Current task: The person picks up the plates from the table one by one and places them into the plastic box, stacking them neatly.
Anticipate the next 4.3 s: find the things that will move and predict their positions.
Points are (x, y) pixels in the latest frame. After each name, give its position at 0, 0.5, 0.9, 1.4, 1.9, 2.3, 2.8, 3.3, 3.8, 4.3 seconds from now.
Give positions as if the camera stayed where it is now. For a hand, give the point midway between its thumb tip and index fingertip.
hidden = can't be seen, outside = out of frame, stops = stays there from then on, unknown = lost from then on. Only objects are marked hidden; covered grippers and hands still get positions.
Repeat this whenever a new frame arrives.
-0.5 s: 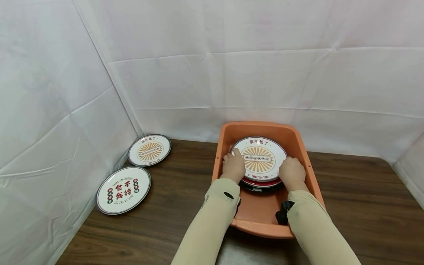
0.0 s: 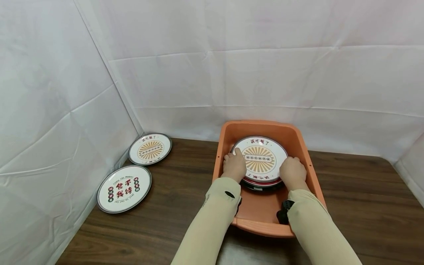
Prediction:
left hand: (241, 156) (240, 155) (239, 152) (220, 126) (96, 189) (102, 197) (108, 196) stops
right hand: (286, 164) (286, 164) (289, 156) (312, 127) (329, 178) (312, 179) stops

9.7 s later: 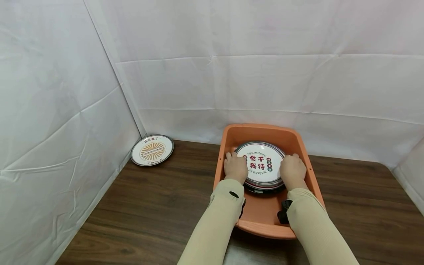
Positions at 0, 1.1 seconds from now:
left hand: (245, 163) (184, 128)
right hand: (284, 162) (324, 139)

